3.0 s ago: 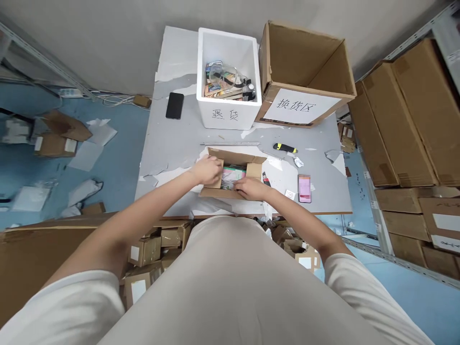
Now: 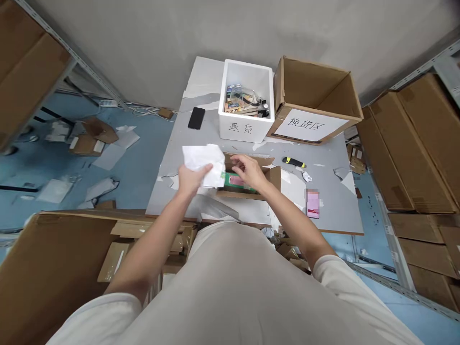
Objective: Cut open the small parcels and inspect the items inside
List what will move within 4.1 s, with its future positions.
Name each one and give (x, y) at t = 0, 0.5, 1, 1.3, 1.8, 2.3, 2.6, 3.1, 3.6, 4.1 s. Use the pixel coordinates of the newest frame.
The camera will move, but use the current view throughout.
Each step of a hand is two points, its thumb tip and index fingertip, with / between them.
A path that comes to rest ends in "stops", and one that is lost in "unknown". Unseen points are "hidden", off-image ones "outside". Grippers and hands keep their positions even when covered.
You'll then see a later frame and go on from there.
open brown cardboard shipping box: (248, 179) (248, 179) (243, 178) (243, 176) (246, 149) (246, 155) stops
white paper sheet: (204, 164) (195, 179) (189, 190) stops
green and white product box: (237, 181) (237, 181) (242, 181) (237, 172) (289, 167) (249, 204) (249, 204) stops
right hand: (236, 168)/(231, 161) (250, 190)/(243, 179) (227, 187)/(222, 176) (236, 181)/(230, 169) (289, 183)/(309, 163) (248, 216)/(252, 202) (248, 216)/(245, 202) (265, 204)/(261, 199) (255, 211)/(252, 214) (250, 198)/(244, 191)

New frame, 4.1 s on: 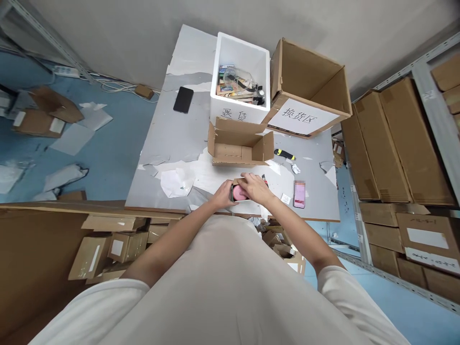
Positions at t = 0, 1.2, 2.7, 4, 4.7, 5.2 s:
green and white product box: (239, 193) (245, 187) (262, 188) stops
pink bottle: (239, 193) (268, 166) (262, 160) (259, 166) (259, 165) (262, 162)
left hand: (239, 203)/(237, 187) (245, 203)/(241, 175) (234, 180)/(240, 174) (230, 185)/(246, 184) (228, 181)/(243, 182) (223, 180)/(236, 178)
right hand: (244, 189)/(237, 182) (294, 186)/(300, 163) (302, 135)/(290, 128) (297, 141)/(286, 134) (295, 141)/(283, 135) (291, 141)/(284, 131)

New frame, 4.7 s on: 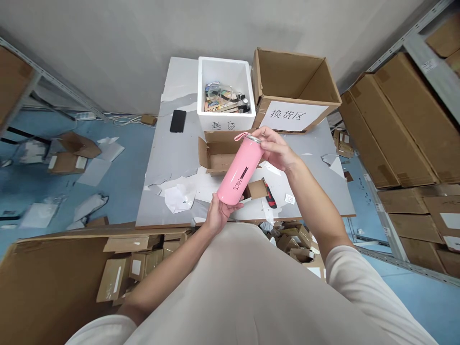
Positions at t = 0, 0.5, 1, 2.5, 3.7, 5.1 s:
green and white product box: (253, 191) (253, 191) (233, 198) (238, 196) (234, 196) (279, 90)
pink bottle: (241, 171) (244, 167) (255, 180) (239, 196) hidden hidden
left hand: (214, 191)/(234, 189) (210, 190)/(227, 186) (240, 202)/(238, 189) (239, 206)/(229, 181) (236, 209)/(227, 180) (220, 181)/(192, 161)
right hand: (262, 144)/(255, 139) (263, 143)/(258, 134) (269, 180)/(266, 159) (259, 185)/(256, 172) (237, 209)/(229, 196) (296, 88)/(304, 79)

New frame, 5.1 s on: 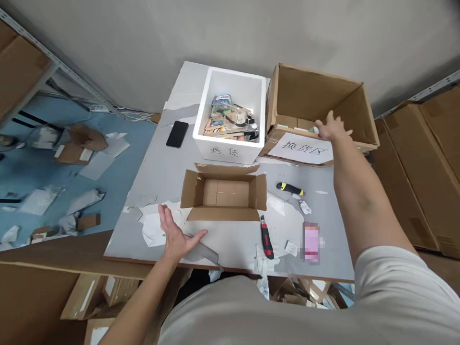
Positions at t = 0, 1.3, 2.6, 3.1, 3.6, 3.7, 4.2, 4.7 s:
open brown cardboard shipping box: (224, 193) (232, 203) (264, 209) outside (271, 333) (271, 333) (271, 333) hidden
left hand: (207, 229)/(171, 207) (157, 232)/(159, 229) unknown
right hand: (323, 120)/(337, 110) (243, 231)/(248, 222) (309, 294)/(305, 257) unknown

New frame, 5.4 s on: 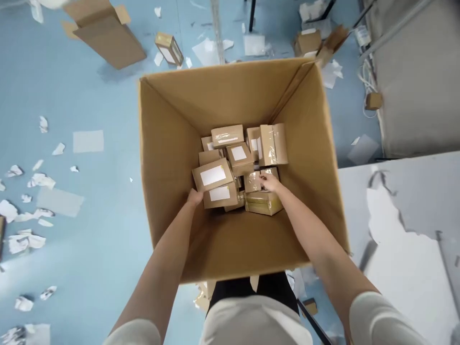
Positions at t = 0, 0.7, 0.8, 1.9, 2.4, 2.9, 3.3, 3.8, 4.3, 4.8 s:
taped brown parcel with white label: (213, 175) (215, 176) (219, 175) (295, 193) outside (421, 282) outside (456, 209) (452, 200) (456, 203)
left hand: (206, 187)/(201, 189) (203, 188)/(197, 186) (207, 186)/(200, 183) (268, 215)/(251, 191) (422, 299)/(425, 251) (397, 282)/(401, 244) (457, 238)/(418, 228) (451, 213)/(412, 194) (440, 194)/(422, 183) (407, 236)/(393, 219)
right hand: (255, 180)/(256, 179) (231, 186)/(236, 176) (237, 184)/(243, 173) (311, 232)/(321, 194) (458, 332)/(449, 305) (405, 317)/(407, 298) outside outside outside/(436, 212) unknown

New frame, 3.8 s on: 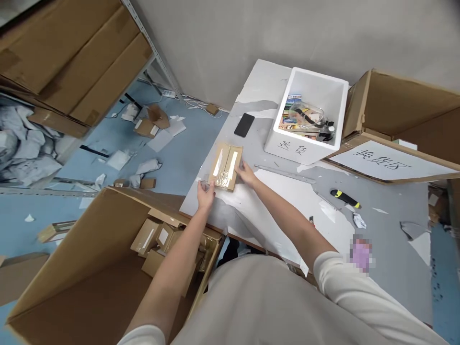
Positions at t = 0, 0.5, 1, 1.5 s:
left hand: (214, 181)/(210, 180) (206, 177)/(204, 174) (212, 211)/(209, 205) unknown
right hand: (232, 168)/(239, 160) (223, 178)/(228, 172) unknown

